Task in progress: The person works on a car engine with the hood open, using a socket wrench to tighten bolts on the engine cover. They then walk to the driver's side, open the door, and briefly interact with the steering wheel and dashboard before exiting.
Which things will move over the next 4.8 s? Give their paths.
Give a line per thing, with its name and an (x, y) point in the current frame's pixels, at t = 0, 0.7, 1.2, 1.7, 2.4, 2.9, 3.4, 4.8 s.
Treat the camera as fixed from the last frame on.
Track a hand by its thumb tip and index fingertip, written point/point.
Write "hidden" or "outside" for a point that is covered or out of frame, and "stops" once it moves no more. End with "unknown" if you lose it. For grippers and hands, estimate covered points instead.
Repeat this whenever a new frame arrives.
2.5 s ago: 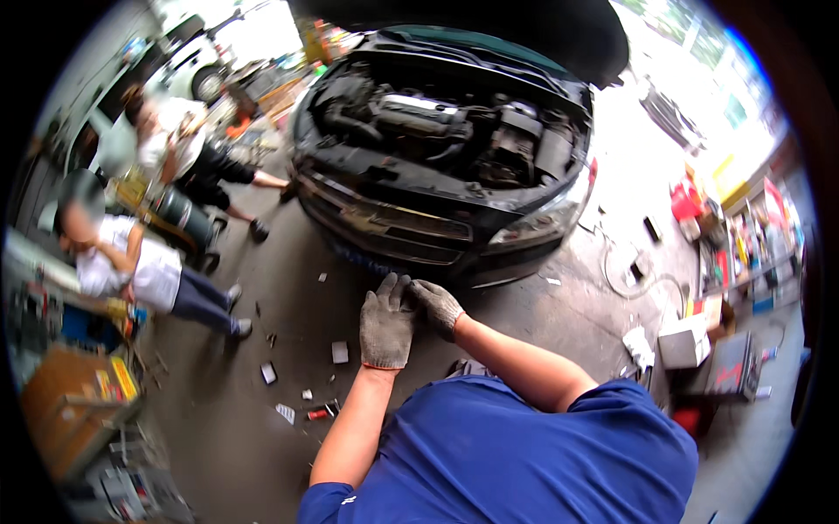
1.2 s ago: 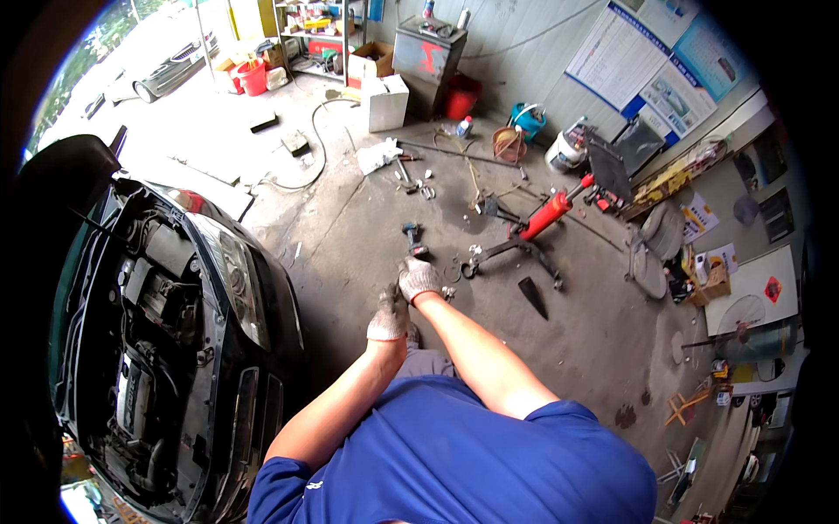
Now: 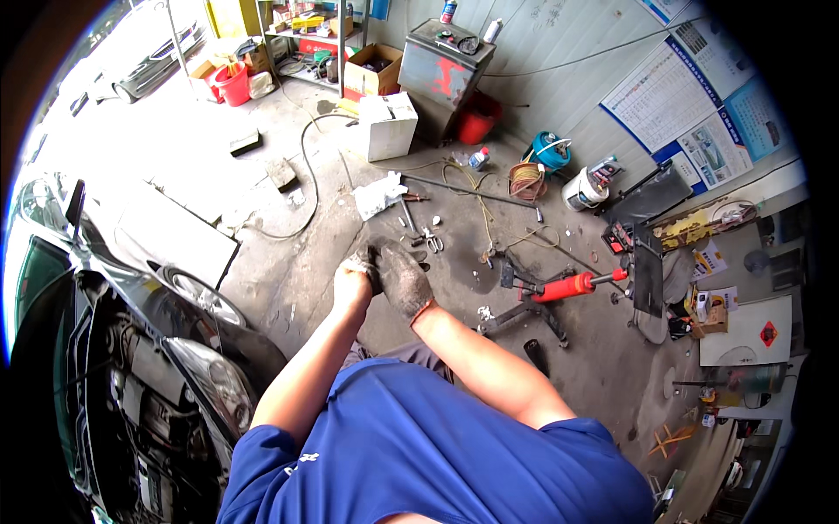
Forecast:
pair of grey work gloves: (383, 267) (343, 133) (336, 120) (305, 88) (334, 47) (434, 30) (434, 30) hidden
left hand: (365, 255)/(377, 253) (337, 115)/(344, 117) (310, 94)/(314, 99) (303, 63)/(308, 66) (306, 41)/(315, 36) (224, 155)/(225, 161) (215, 200)/(219, 205) unknown
right hand: (384, 253)/(371, 238) (344, 113)/(334, 107) (339, 74)/(330, 78) (307, 59)/(300, 72) (344, 33)/(339, 39) (403, 90)/(410, 100) (308, 94)/(313, 99) unknown

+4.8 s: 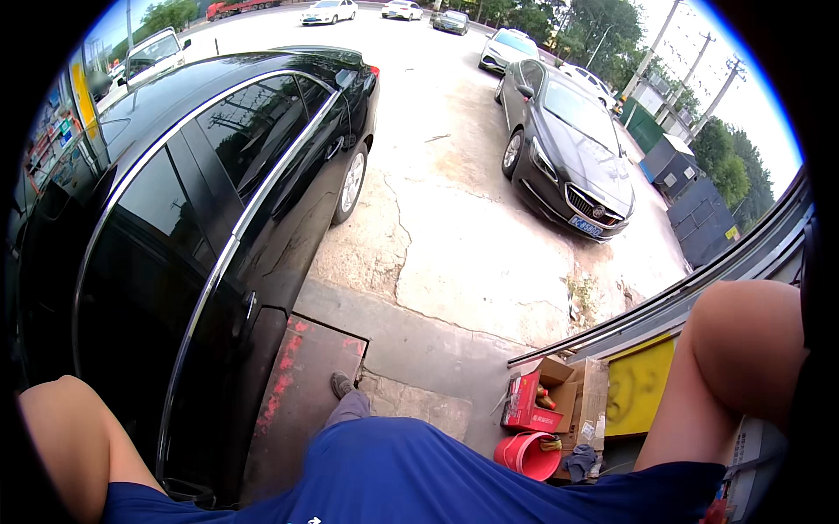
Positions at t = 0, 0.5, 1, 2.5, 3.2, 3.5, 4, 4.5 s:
black car door: (210, 314) (210, 314) (210, 314) (229, 380) (312, 519) stops
right hand: outside/(682, 484) (528, 75)/(447, 35) unknown

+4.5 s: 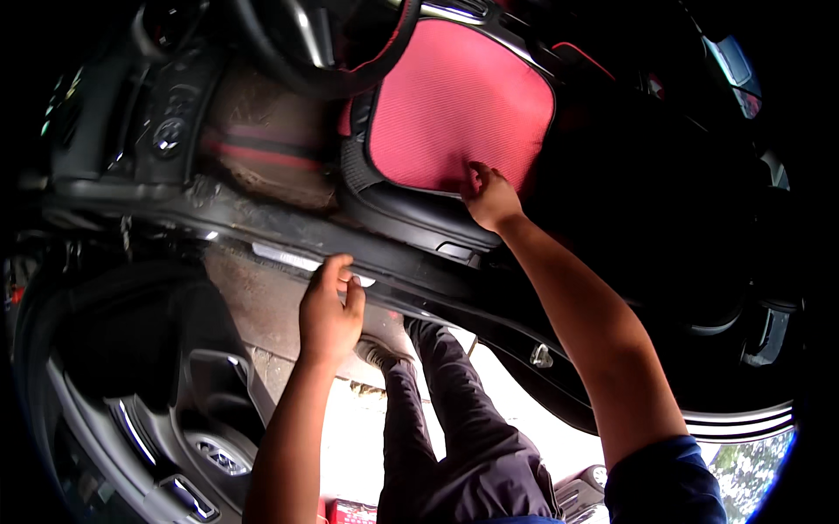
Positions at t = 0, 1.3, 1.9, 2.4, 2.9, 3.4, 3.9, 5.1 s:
left hand: (356, 285)/(348, 265) (384, 113)/(366, 107) (392, 107)/(369, 82) (392, 108)/(368, 83) (393, 106)/(369, 82) (389, 100)/(370, 87) (382, 95)/(358, 74) unknown
right hand: (465, 186)/(474, 167) outside outside outside outside (393, 4)/outside (442, 165)/(447, 158) unknown

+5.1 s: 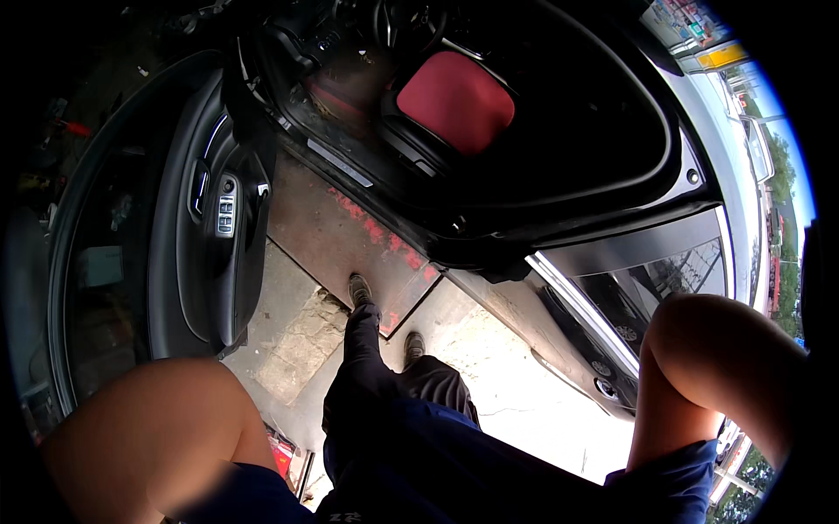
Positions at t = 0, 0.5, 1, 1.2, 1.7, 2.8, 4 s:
black car door: (186, 229) (186, 229) (186, 229) (186, 229) (155, 371) (173, 145) hidden

